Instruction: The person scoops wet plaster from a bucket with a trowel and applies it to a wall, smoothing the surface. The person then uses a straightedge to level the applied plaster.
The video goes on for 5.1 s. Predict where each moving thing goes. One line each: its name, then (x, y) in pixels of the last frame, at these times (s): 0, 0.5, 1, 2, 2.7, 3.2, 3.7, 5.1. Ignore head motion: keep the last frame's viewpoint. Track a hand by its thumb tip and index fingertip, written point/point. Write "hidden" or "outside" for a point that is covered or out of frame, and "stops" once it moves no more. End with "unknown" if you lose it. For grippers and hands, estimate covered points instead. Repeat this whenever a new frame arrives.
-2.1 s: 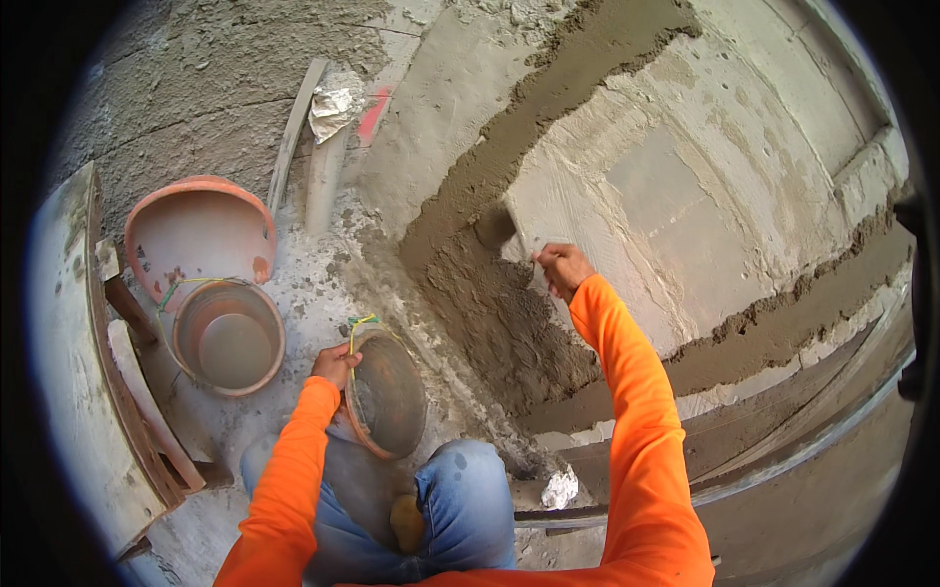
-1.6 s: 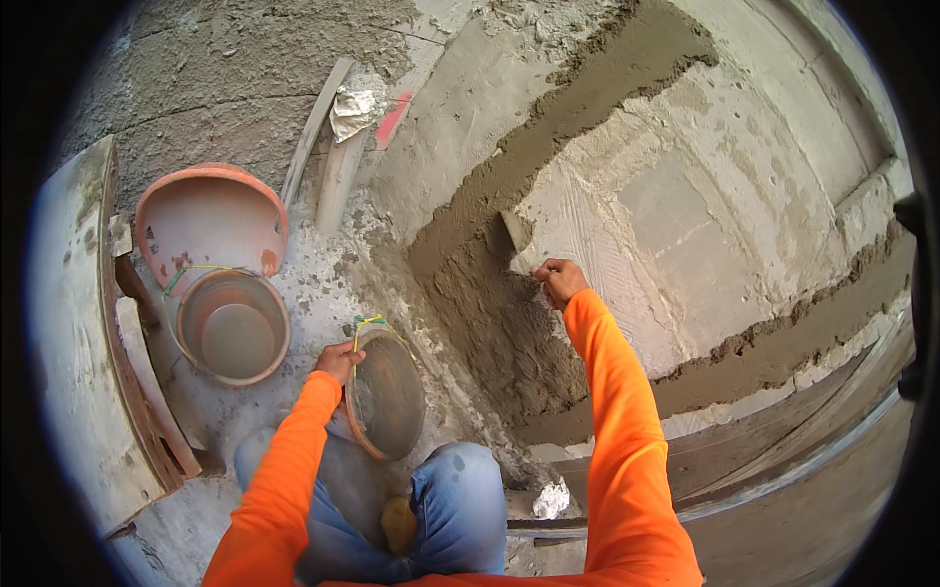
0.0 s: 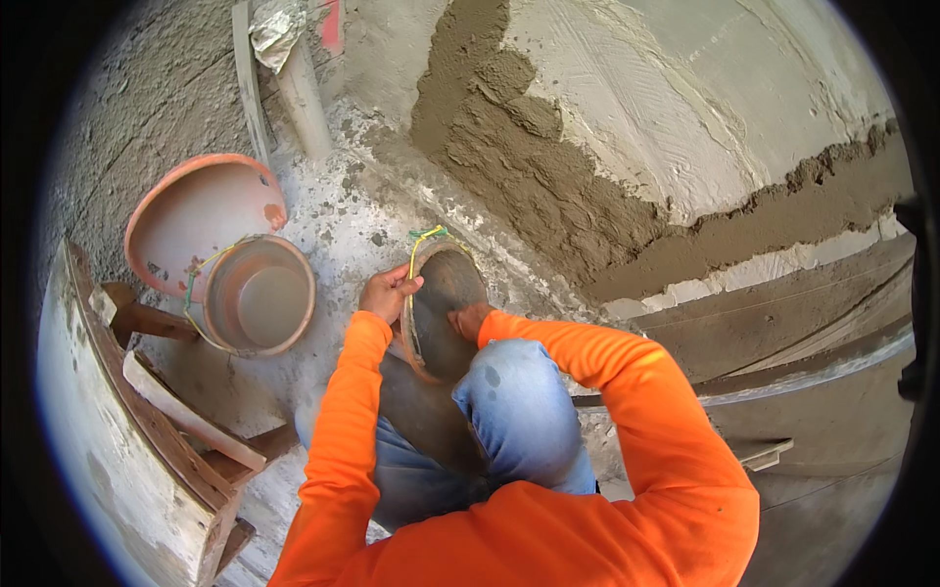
trowel with yellow handle: (441, 314) (437, 350) (452, 271) (624, 162) (577, 122) (435, 282) (402, 319) (380, 323)
orange plaster bucket with yellow handle: (442, 311) (438, 316) (422, 297) (422, 295) (425, 294) (418, 307) (413, 315) (394, 310)
left hand: (419, 282)/(417, 266) (423, 288)/(420, 271) (373, 265)/(372, 255) (382, 263)/(382, 252) (383, 262)/(382, 252) (382, 270)/(380, 259) (368, 284)/(368, 270) (357, 276)/(358, 261)
right hand: (462, 315)/(457, 307) (458, 352)/(461, 344) (493, 301)/(508, 294) (646, 185)/(656, 197) (602, 139)/(614, 157) (462, 317)/(460, 305) (430, 329)/(426, 325) (399, 312)/(397, 304)

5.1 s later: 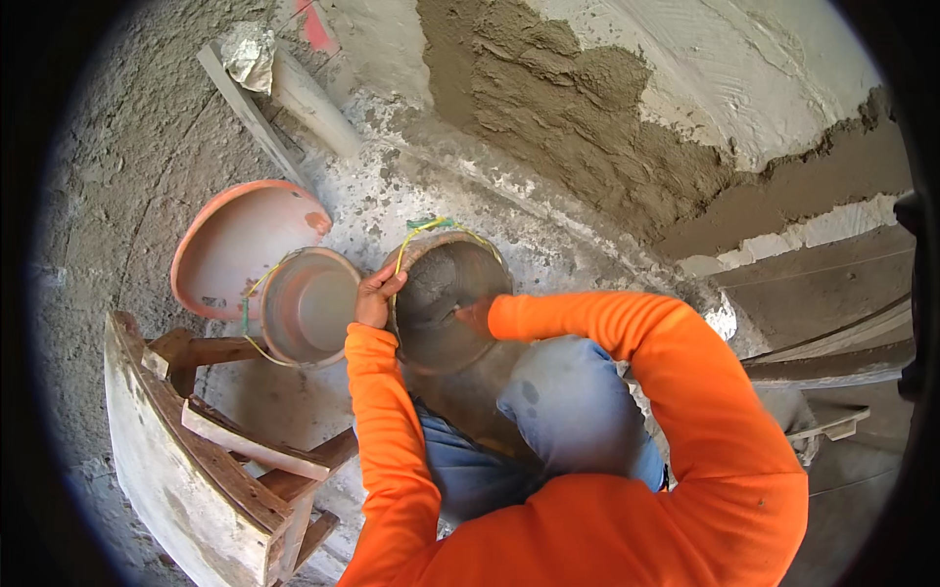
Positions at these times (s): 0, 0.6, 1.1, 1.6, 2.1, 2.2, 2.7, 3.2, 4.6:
trowel with yellow handle: (438, 314) (442, 314) (441, 311) (452, 264) (446, 261) (447, 288) (445, 253) (450, 276) (450, 289)
right hand: (455, 300)/(454, 291) (470, 298)/(465, 290) (470, 303)/(458, 288) (477, 290)/(468, 273) (473, 288)/(470, 275) (475, 299)/(472, 285) (471, 280)/(470, 266) (474, 301)/(474, 291) (474, 297)/(483, 312)

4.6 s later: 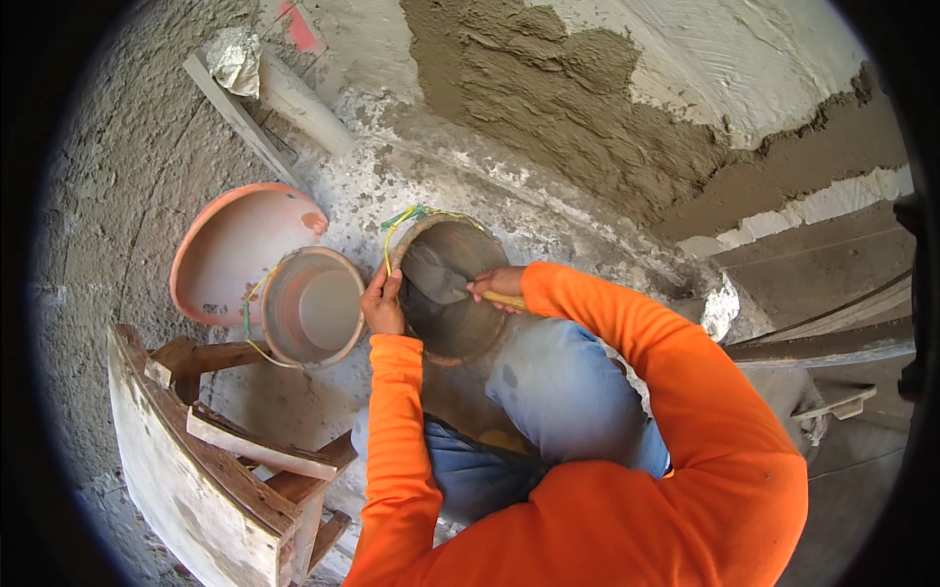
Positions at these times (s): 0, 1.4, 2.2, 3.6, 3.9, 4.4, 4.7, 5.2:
trowel with yellow handle: (448, 280) (377, 330) (377, 330) (456, 249) (456, 234) (493, 291) (473, 283) (450, 263)
orange plaster bucket with yellow handle: (448, 288) (421, 268) (432, 285) (448, 280) (445, 272) (452, 265) (451, 269) (455, 276)
left hand: (397, 272)/(392, 257) (419, 258)/(413, 249) (371, 275)/(365, 264) (396, 283)/(387, 271) (397, 282)/(387, 272) (406, 273)/(395, 265) (405, 262)/(398, 255) (410, 258)/(404, 248)
right hand: (473, 288)/(484, 303) (340, 329)/(345, 320) (345, 279)/(373, 278) (491, 276)/(477, 267) (487, 256)/(481, 247) (495, 305)/(504, 315) (494, 293)/(499, 288) (483, 285)/(490, 282)

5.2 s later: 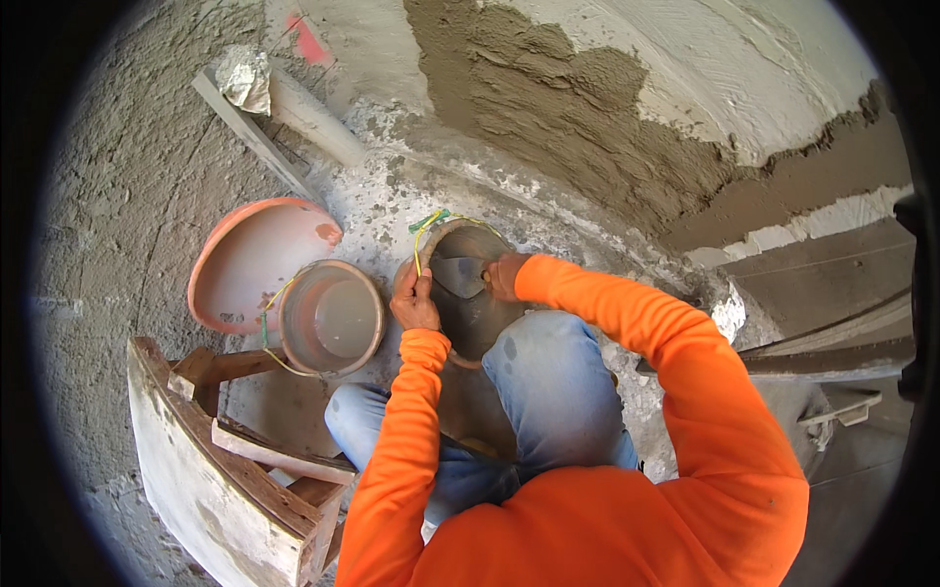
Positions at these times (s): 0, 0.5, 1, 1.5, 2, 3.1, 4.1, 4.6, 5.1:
trowel with yellow handle: (463, 276) (490, 310) (482, 308) (472, 326) (475, 287) (528, 291) (495, 310) (460, 305) (658, 300)
left hand: (424, 272)/(418, 262) (450, 276)/(442, 264) (437, 276)/(429, 263) (432, 277)/(423, 264) (405, 277)/(402, 267) (432, 273)/(425, 260) (467, 288)/(461, 273) (396, 278)/(393, 268) (402, 267)/(397, 256)
right hand: (494, 296)/(501, 292) (508, 322)/(513, 322) (504, 302)/(511, 307) (503, 333)/(503, 328) (528, 306)/(537, 294) (573, 297)/(582, 281) (504, 324)/(500, 314) (505, 318)/(511, 307) (729, 343)/(749, 347)

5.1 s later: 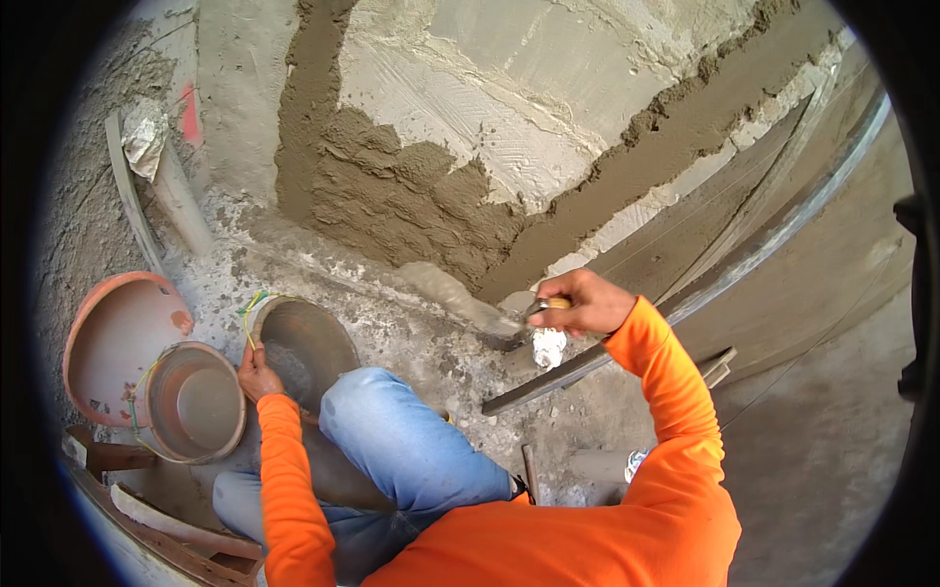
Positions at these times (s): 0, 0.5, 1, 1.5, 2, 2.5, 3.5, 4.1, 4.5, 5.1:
trowel with yellow handle: (477, 310) (535, 250) (563, 212) (504, 264) (357, 361) (315, 372) (318, 381) (329, 379) (323, 348) (339, 370)
left hand: (257, 344)/(251, 336) (267, 345)/(260, 334) (268, 345)/(261, 335) (264, 347)/(256, 337) (276, 346)/(271, 336) (261, 350)/(257, 337) (277, 352)/(272, 341) (289, 350)/(282, 338) (297, 348)/(289, 338) (322, 359)/(313, 346)
right hand: (542, 323)/(561, 325) (576, 255)/(581, 245) (600, 224)/(614, 220) (541, 268)/(545, 280) (398, 374)/(395, 358) (336, 397)/(326, 385) (343, 397)/(323, 377) (350, 396)/(342, 378) (341, 381)/(343, 367) (350, 381)/(352, 377)

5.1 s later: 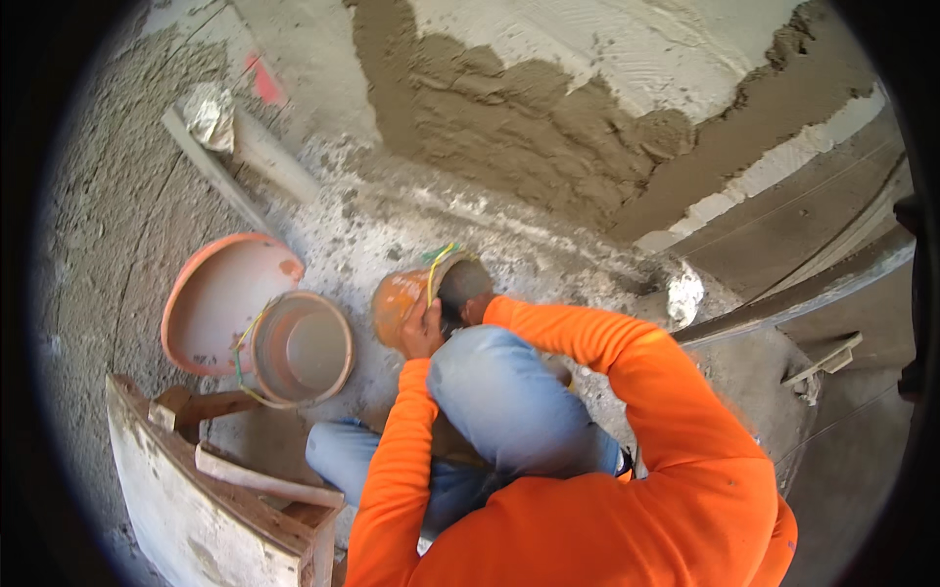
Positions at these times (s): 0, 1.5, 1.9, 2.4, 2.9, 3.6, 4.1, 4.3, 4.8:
trowel with yellow handle: (457, 310) (708, 80) (654, 134) (665, 127) (629, 180) (422, 308) (431, 325) (436, 325) (447, 289)
orange plaster bucket with yellow handle: (432, 299) (414, 296) (416, 295) (413, 296) (418, 294) (420, 313) (422, 312) (422, 310) (426, 303)
left hand: (434, 303)/(425, 289) (372, 288)/(365, 280) (376, 283)/(369, 273) (370, 285)/(362, 278) (376, 285)/(370, 278) (373, 292)/(369, 279) (380, 291)/(375, 280) (380, 291)/(373, 280) (400, 293)/(391, 282)
right hand: (468, 321)/(472, 316) (743, 137)/(738, 151) (704, 144)/(719, 163) (736, 169)/(742, 160) (691, 211)/(689, 212) (455, 321)/(440, 313) (457, 333)/(448, 318) (459, 333)/(455, 321) (462, 320)/(468, 304)

